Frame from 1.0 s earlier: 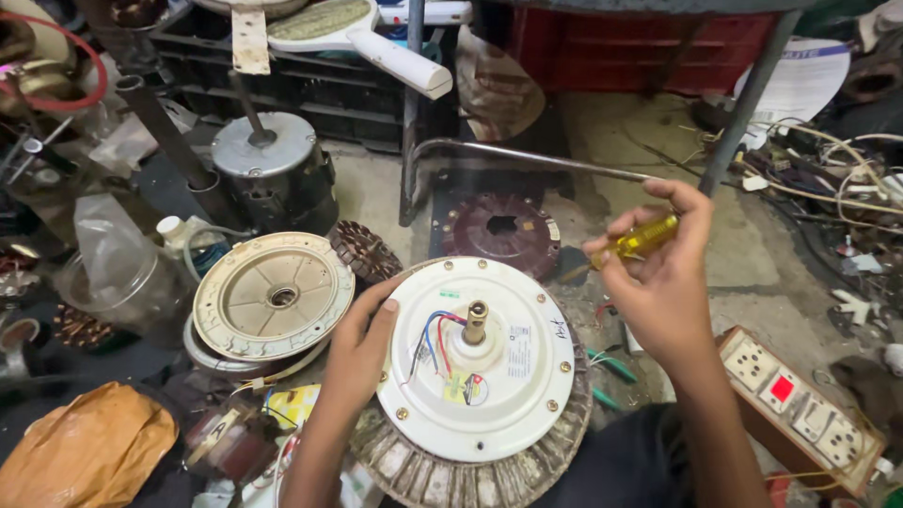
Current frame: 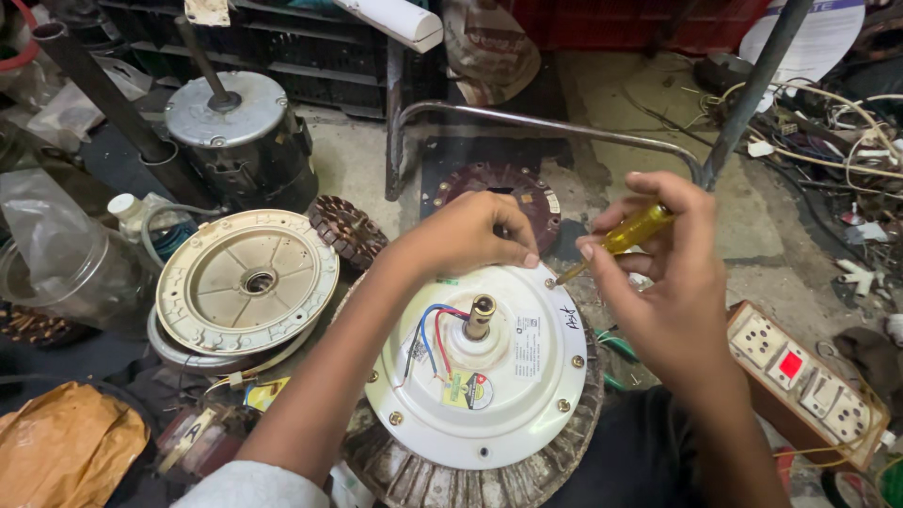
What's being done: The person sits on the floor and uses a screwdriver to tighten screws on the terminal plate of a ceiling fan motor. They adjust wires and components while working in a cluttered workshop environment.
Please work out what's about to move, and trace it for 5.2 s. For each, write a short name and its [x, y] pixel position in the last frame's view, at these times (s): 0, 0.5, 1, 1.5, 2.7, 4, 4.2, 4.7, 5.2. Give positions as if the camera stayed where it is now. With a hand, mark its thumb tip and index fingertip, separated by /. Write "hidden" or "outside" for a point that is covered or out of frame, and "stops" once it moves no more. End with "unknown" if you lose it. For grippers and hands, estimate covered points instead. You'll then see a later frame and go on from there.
yellow-handled screwdriver: [624, 237] [614, 238] [577, 245] [571, 232] hidden hidden hidden hidden hidden
white ceiling fan motor with shaft and wires: [476, 353] [478, 355] [477, 350] [476, 352] [471, 337] [479, 329] [482, 329] stops
left hand: [530, 269]/[530, 256] [534, 269]/[532, 254] [530, 266]/[531, 252] [531, 265]/[531, 250] [488, 240]/[492, 231] [495, 342]/[393, 267] [509, 326]/[398, 264] [507, 287]/[431, 252] [509, 289]/[437, 251]
right hand: [593, 249]/[640, 180] [582, 248]/[621, 183] [587, 219]/[572, 206] [595, 216]/[584, 197] [584, 207]/[589, 201] [549, 278]/[547, 254] [552, 271]/[557, 256] [559, 276]/[553, 257] [564, 287]/[565, 267]

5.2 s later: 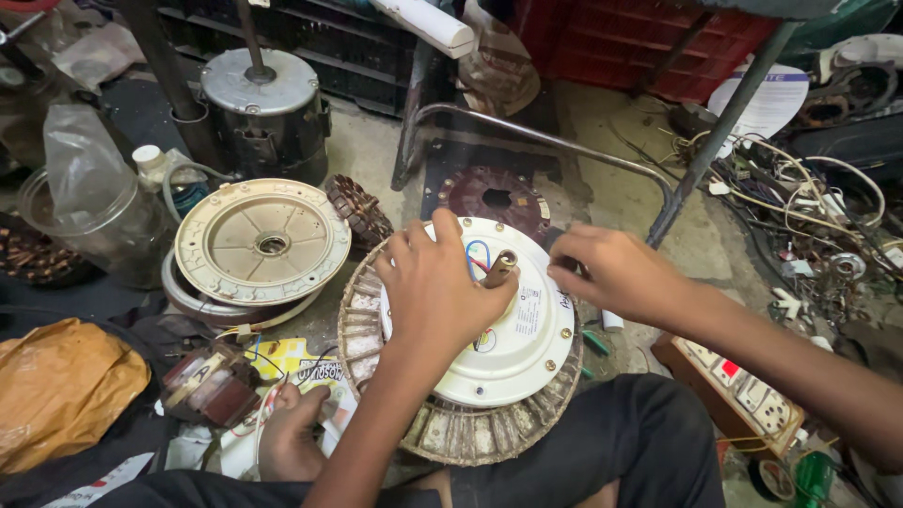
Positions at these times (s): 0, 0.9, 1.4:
right hand: [552, 279]/[554, 261] [560, 283]/[559, 265] [569, 266]/[567, 248]

